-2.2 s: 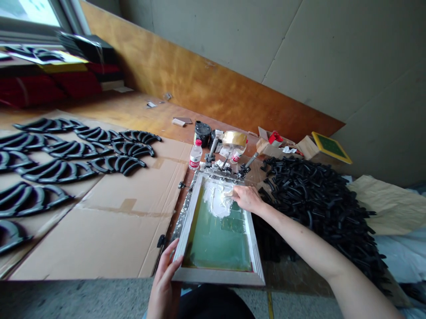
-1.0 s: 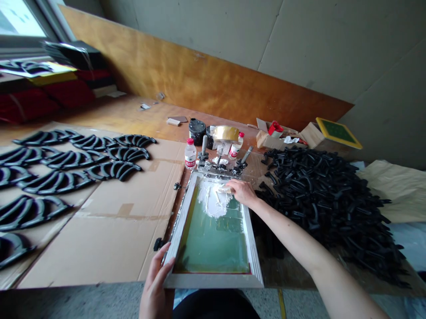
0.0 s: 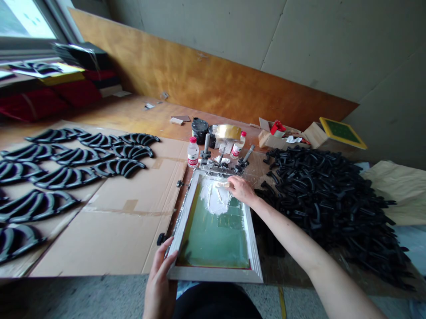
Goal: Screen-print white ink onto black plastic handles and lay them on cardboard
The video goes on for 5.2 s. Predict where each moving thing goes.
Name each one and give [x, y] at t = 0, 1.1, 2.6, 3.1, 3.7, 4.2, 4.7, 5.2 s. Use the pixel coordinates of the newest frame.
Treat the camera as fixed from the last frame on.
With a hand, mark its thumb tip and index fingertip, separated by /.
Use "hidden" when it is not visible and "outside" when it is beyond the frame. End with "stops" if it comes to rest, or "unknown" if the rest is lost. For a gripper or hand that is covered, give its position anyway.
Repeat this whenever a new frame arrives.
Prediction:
screen-printing frame with green mesh: [216, 228] [213, 225] [215, 225] [217, 227] [243, 188] [245, 184] [245, 183] [223, 225]
small squeegee: [224, 184] [216, 180] [216, 182] [223, 177] [240, 166] stops
black plastic handle: hidden hidden hidden hidden hidden [247, 202] [217, 201] hidden
left hand: [176, 248]/[174, 238] [174, 248]/[174, 238] [173, 247]/[173, 238] [176, 249]/[172, 235] [147, 171]/[179, 165] [166, 167]/[178, 157] [168, 167]/[181, 160] [170, 231]/[175, 231]
right hand: [228, 187]/[227, 185] [221, 187]/[222, 187] [221, 185]/[218, 183] [222, 183]/[220, 173] [261, 214]/[256, 213] [244, 204]/[244, 198] [216, 207]/[214, 204] [232, 194]/[235, 180]

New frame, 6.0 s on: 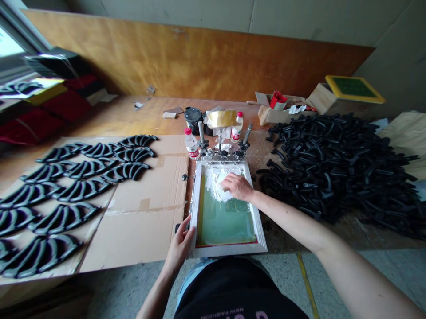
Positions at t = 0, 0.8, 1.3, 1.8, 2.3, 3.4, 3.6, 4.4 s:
screen-printing frame with green mesh: [226, 207] [236, 166] [235, 168] [235, 168] [236, 167] [226, 207] [225, 206] [226, 211]
small squeegee: [222, 185] [225, 147] [225, 147] [225, 147] [225, 147] [225, 163] [224, 172] [225, 160]
black plastic handle: hidden [227, 188] [183, 206] [162, 221] stops
black plastic handle: hidden hidden hidden [255, 184] [225, 187] hidden hidden hidden
left hand: [195, 226]/[191, 217] [166, 165]/[177, 157] [189, 211]/[190, 218] [151, 194]/[157, 201] [173, 158]/[187, 163] [197, 210]/[191, 200] [196, 210]/[192, 202] [191, 205]/[191, 198]
right hand: [228, 189]/[226, 191] [244, 177]/[243, 173] [240, 202]/[238, 203] [255, 190]/[251, 183] [232, 189]/[224, 187] [229, 167]/[228, 155] [225, 176]/[223, 176] [229, 161]/[225, 148]

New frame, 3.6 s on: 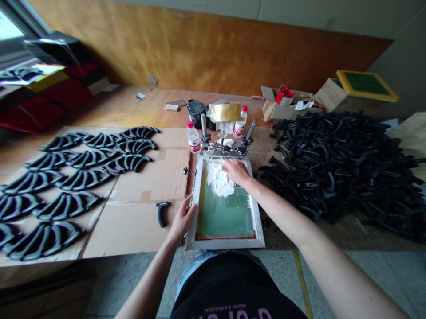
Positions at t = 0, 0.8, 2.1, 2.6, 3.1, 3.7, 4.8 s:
screen-printing frame with green mesh: [225, 201] [226, 206] [218, 159] [227, 154] [225, 203] [224, 201] [232, 164]
small squeegee: [226, 167] [227, 154] [240, 148] [240, 148] [240, 148] [229, 188] [226, 142]
black plastic handle: hidden hidden [264, 200] [226, 184] hidden hidden [229, 185]
right hand: [226, 171]/[224, 171] [231, 156]/[227, 143] [269, 203]/[263, 199] [228, 189]/[224, 186] [254, 171]/[251, 164] [233, 186]/[230, 189] [241, 185]/[239, 177]

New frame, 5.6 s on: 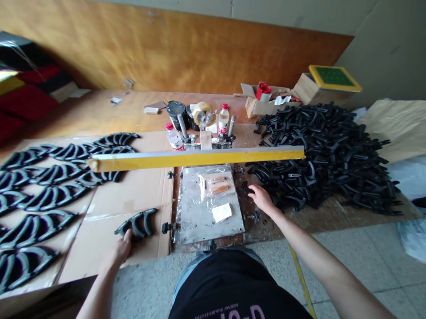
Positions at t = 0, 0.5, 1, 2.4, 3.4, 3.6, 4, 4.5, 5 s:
screen-printing frame with green mesh: [201, 158] [208, 155] [212, 202] [215, 167] [209, 163] [209, 163] [212, 160] [212, 204] [212, 202]
small squeegee: [206, 140] [206, 140] [206, 140] [206, 140] [206, 140] [206, 140] [206, 140] [206, 140] [207, 182]
black plastic handle: [139, 218] [128, 222] [104, 234] stops
black plastic handle: [246, 189] [209, 185] hidden [209, 184] [161, 209] [144, 218] [91, 245] stops
right hand: [249, 194]/[246, 190] [209, 192]/[206, 185] [226, 159]/[226, 147] [240, 147]/[239, 147] [257, 171]/[257, 166] [233, 174]/[232, 167] [211, 191]/[206, 183] [234, 158]/[232, 150] [214, 182]/[212, 185]

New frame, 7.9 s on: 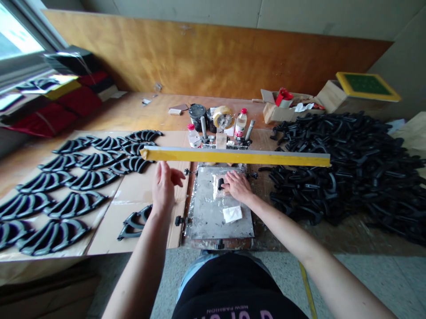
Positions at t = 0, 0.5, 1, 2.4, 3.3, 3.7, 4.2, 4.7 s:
screen-printing frame with green mesh: [230, 156] [225, 202] [225, 202] [231, 156] stops
small squeegee: [221, 141] [221, 141] [225, 184] [221, 143] stops
black plastic handle: [163, 205] [163, 205] [163, 205] [163, 205] [163, 205] [89, 206] [94, 200] [88, 196]
black plastic handle: [155, 207] [155, 207] [155, 207] [155, 207] [155, 207] [155, 207] [68, 212] [78, 199]
black plastic handle: [133, 222] [133, 222] [133, 222] [133, 222] [133, 222] [128, 220] [123, 218] [129, 203]
black plastic handle: [128, 233] [128, 233] [128, 233] [128, 233] [105, 243] [95, 229] [88, 228] [98, 209]
black plastic handle: [165, 210] [165, 210] [165, 210] [165, 210] [151, 206] [151, 196] stops
black plastic handle: [223, 184] hidden hidden [223, 185] [182, 206] [166, 215] stops
left hand: [166, 162]/[176, 159] [196, 201]/[191, 191] [198, 201]/[194, 194] [208, 190]/[212, 192] [122, 239]/[134, 250] [121, 228]/[126, 229] [125, 221]/[127, 220] [133, 206]/[134, 206]
right hand: [223, 187]/[224, 177] [232, 158]/[233, 144] [232, 186]/[228, 189] [229, 189]/[228, 188] [145, 225]/[150, 218] [149, 210]/[152, 206] [147, 206]/[151, 202] [144, 206]/[149, 202]

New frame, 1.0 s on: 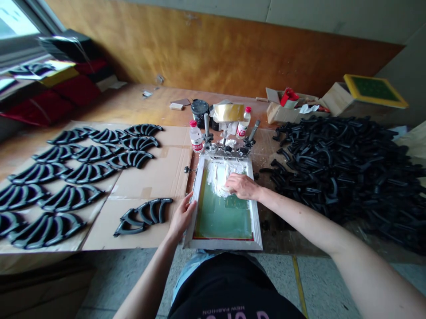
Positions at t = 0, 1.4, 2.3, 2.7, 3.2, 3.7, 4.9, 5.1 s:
screen-printing frame with green mesh: [224, 202] [233, 156] stops
small squeegee: [227, 185] [224, 143] stops
black plastic handle: [152, 210] [152, 210] [152, 210] [152, 201] [154, 195] [153, 193] hidden hidden
black plastic handle: [143, 214] [143, 214] [143, 214] [143, 214] [144, 206] [146, 195] hidden hidden
black plastic handle: [130, 219] [130, 219] [130, 219] [125, 216] [120, 214] [126, 199] hidden hidden
black plastic handle: [124, 229] [124, 229] [68, 243] [47, 228] [35, 226] [50, 204] hidden hidden
black plastic handle: [162, 209] [162, 209] [149, 203] [149, 193] [150, 188] [151, 189] hidden hidden
black plastic handle: hidden [224, 185] [181, 205] [164, 212] stops
left hand: [197, 201]/[194, 193] [209, 191]/[213, 192] [118, 235]/[130, 247] [117, 225]/[122, 225] [122, 218]/[124, 216] [130, 203]/[131, 202] unknown
right hand: [233, 187]/[229, 190] [230, 190]/[229, 189] [142, 223]/[147, 216] [146, 207]/[150, 203] [145, 203]/[149, 199] [142, 203]/[146, 199] [288, 211]/[300, 205] [278, 216]/[295, 211]

